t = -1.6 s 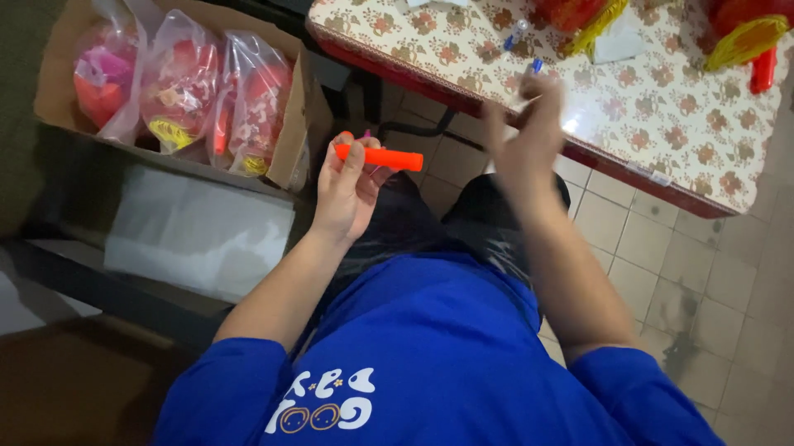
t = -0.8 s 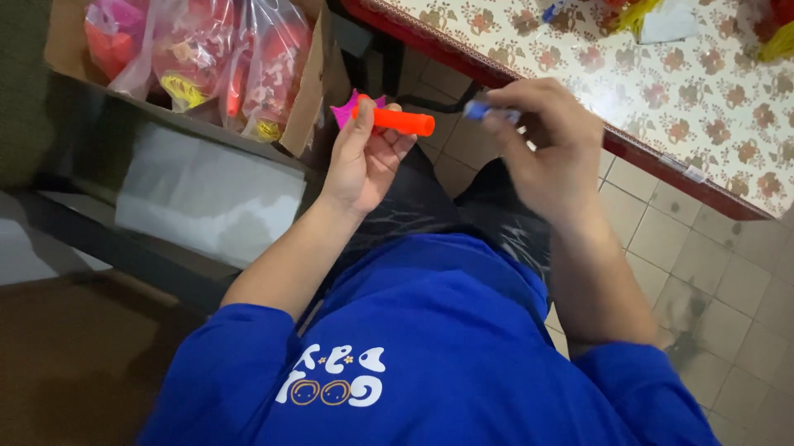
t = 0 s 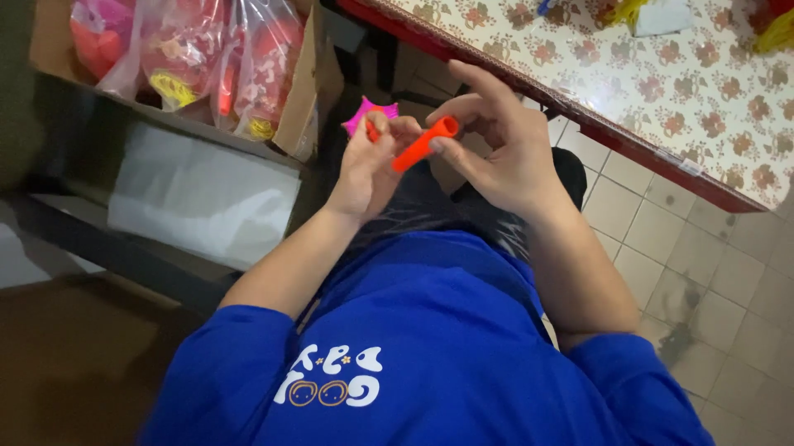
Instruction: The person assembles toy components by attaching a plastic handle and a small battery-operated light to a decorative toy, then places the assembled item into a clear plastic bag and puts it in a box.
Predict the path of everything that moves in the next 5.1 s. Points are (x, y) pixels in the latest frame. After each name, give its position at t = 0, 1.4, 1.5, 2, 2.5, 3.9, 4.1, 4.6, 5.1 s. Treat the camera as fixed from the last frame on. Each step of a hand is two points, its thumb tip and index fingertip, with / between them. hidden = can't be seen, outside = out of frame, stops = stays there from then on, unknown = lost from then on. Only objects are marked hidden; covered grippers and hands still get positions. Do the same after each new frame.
orange plastic handle tube: (424, 144) (441, 140) (435, 145) (416, 142) (433, 142) (415, 151) (412, 154) (419, 148) (412, 147)
toy lantern with pink roof: (370, 119) (399, 142) (385, 128) (348, 106) (350, 100) (375, 105) (376, 96) (398, 108) (393, 105)
blue and white battery: hidden (462, 110) (437, 120) hidden hidden hidden hidden hidden hidden
left hand: (391, 141)/(388, 137) (378, 114)/(393, 127) (369, 101)/(392, 103) (400, 110)/(422, 107) (407, 114)/(416, 86) (394, 124)/(412, 116) (385, 125)/(405, 120) (398, 133)/(417, 126) (392, 121)/(413, 121)
right hand: (435, 141)/(454, 70) (445, 134)/(425, 129) (434, 143)/(416, 134) (410, 155)/(406, 127) (419, 145)/(437, 128) (410, 170)/(408, 151) (432, 149)/(402, 172) (427, 157)/(421, 158) (419, 155)/(404, 165)

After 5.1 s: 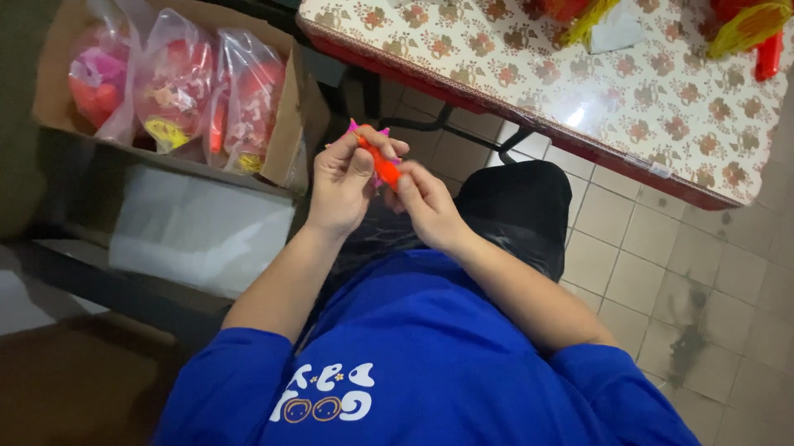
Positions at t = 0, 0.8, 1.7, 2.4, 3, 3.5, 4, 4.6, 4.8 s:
orange plastic handle tube: (388, 172) (389, 172) (386, 179) (388, 181) (387, 168) (430, 214) (430, 197) (427, 197) (423, 202)
toy lantern with pink roof: (366, 136) (355, 144) (371, 149) (373, 165) (351, 147) (360, 124) (304, 90) (340, 103) (342, 108)
left hand: (365, 151)/(387, 149) (368, 151)/(386, 147) (371, 157)/(382, 156) (365, 161)/(381, 158) (347, 151)/(394, 139) (310, 146)/(409, 136) (346, 124)/(370, 100) (376, 142)/(381, 112) (377, 142)/(385, 116)
right hand: (397, 179)/(385, 189) (382, 187)/(378, 178) (397, 180)/(385, 201) (386, 191)/(380, 186) (394, 183)/(379, 174) (441, 211)/(408, 216) (435, 213)/(411, 194) (430, 202)/(421, 215) (427, 205)/(416, 218)

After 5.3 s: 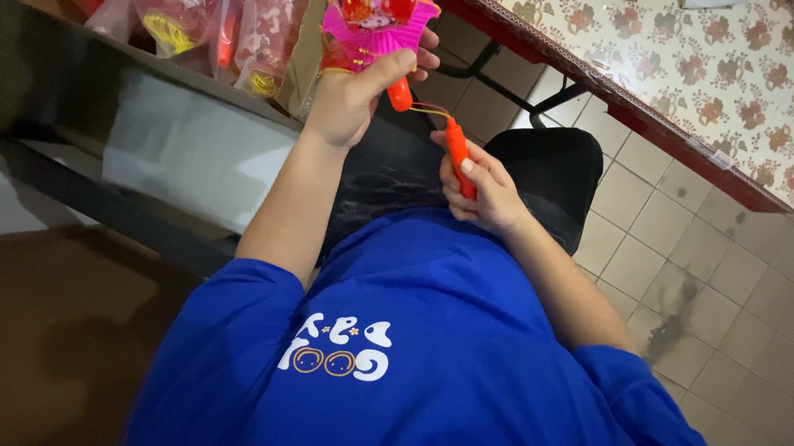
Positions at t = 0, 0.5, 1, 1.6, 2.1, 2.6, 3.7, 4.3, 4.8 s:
orange plastic handle tube: (462, 162) (460, 156) (460, 166) (467, 162) (470, 160) (466, 155) (465, 155) (411, 159) (420, 151)
toy lantern with pink roof: (380, 25) (378, 27) (373, 26) (351, 36) (352, 37) (381, 38) (358, 52) (368, 123) (367, 108)
left hand: (410, 56)/(423, 30) (409, 56)/(423, 27) (417, 58)/(419, 38) (401, 42)/(405, 32) (401, 43)/(408, 34) (423, 80)/(413, 37) (315, 53)/(384, 52) (356, 153)/(387, 162) (399, 127)/(423, 110)
right hand: (462, 157)/(432, 137) (466, 158)/(446, 170) (465, 148)/(428, 145) (476, 158)/(440, 131) (479, 159)/(444, 147) (474, 142)/(440, 144) (473, 145)/(439, 156) (416, 149)/(389, 159) (428, 145)/(403, 159)

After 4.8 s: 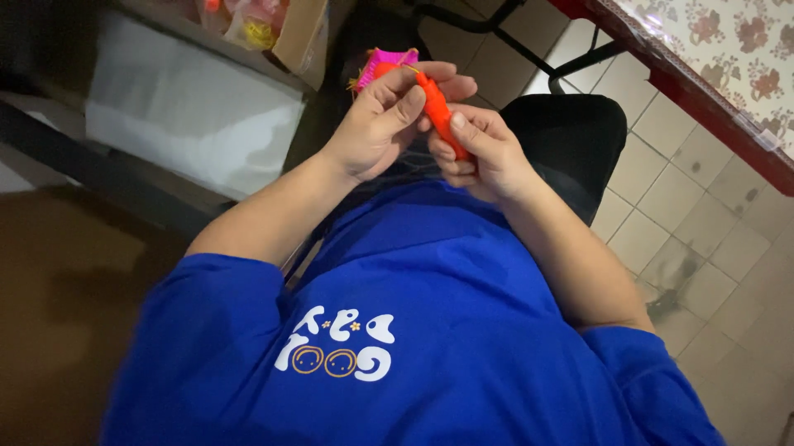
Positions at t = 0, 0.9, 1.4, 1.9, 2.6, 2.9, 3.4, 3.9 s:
orange plastic handle tube: (444, 121) (446, 111) (450, 105) (452, 121) (453, 124) (452, 113) (447, 98) (451, 109)
toy lantern with pink roof: (386, 68) (392, 63) (396, 61) (396, 62) (398, 60) (403, 60) stops
left hand: (422, 92)/(450, 72) (426, 88)/(441, 79) (436, 91)/(444, 74) (428, 88)/(449, 70) (432, 90)/(455, 82) (431, 87)/(455, 87) (436, 92)/(448, 74) (443, 99)/(452, 80)
right hand: (454, 115)/(423, 130) (455, 116)/(434, 131) (444, 112)/(434, 114) (459, 115)/(441, 124) (462, 109)/(435, 123) (441, 122)/(456, 108) (451, 111)/(444, 102) (436, 119)/(447, 104)

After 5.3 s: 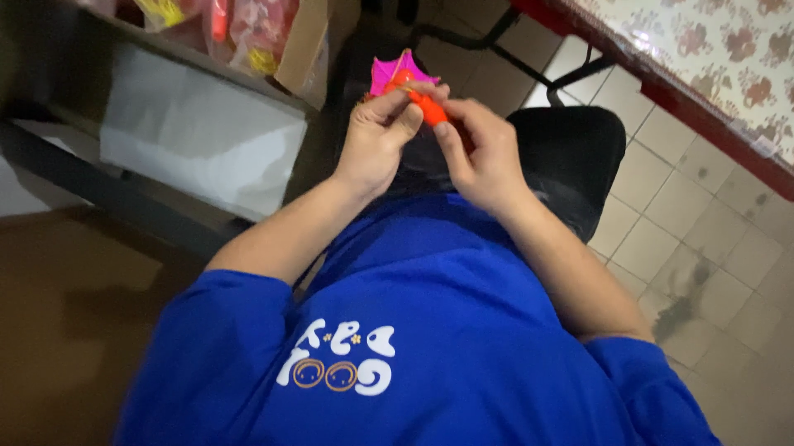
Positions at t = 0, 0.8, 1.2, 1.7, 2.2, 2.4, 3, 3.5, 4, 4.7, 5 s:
orange plastic handle tube: (432, 111) (434, 115) (430, 124) (421, 115) (386, 77) (392, 75) (399, 70) (447, 81) (422, 101) (430, 109) (422, 92)
toy lantern with pink roof: (399, 76) (395, 83) (398, 83) (382, 72) (373, 64) (369, 60) (359, 60) (350, 56) (389, 62) (429, 76) (423, 67)
blue and white battery: hidden (490, 116) (478, 122) (479, 121) (480, 120) (475, 120) (503, 118) (532, 116) (542, 101) (548, 104) (583, 80)
blue and white battery: hidden hidden hidden (456, 130) (441, 137) (446, 139) (444, 141) hidden hidden (489, 107) (501, 88)
left hand: (421, 108)/(435, 94) (431, 130)/(427, 94) (444, 138)/(444, 96) (429, 128)/(426, 95) (384, 79)/(387, 68) (388, 81)/(396, 72) (397, 85)/(404, 71) (373, 69)/(393, 49) (395, 75)/(422, 86) (403, 89)/(423, 115) (389, 78)/(412, 101)
right hand: (438, 125)/(435, 112) (479, 112)/(473, 104) (471, 118)/(454, 119) (467, 117)/(454, 113) (459, 121)/(461, 102) (457, 121)/(456, 95) (445, 127)/(432, 113) (475, 99)/(487, 82) (506, 121)/(499, 72) (473, 106)/(526, 105) (486, 88)/(555, 85)

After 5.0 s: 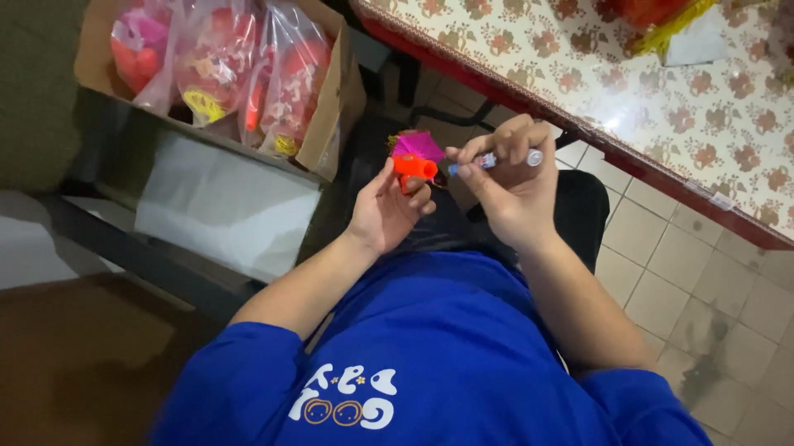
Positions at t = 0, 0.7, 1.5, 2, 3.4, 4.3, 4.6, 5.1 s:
orange plastic handle tube: (416, 167) (410, 182) (417, 172) (418, 181) (430, 189) (432, 198) (432, 192) (427, 190)
toy lantern with pink roof: (416, 149) (413, 156) (412, 158) (405, 157) (339, 174) (382, 161) (399, 157) (391, 158)
blue and white battery: (533, 157) (498, 194) (461, 185) (442, 198) (424, 175) hidden hidden hidden
blue and white battery: (473, 165) (447, 191) hidden hidden hidden hidden hidden hidden
left hand: (388, 158)/(408, 174) (395, 162)/(417, 176) (395, 158)/(418, 177) (398, 168)/(420, 182) (413, 178)/(418, 150) (425, 185)/(432, 164) stops
right hand: (462, 165)/(513, 161) (428, 194)/(480, 196) (436, 186)/(440, 186) (437, 196)/(426, 186) (428, 203)/(413, 186) (420, 208)/(429, 195) (423, 205)/(426, 196) (417, 200)/(415, 192)

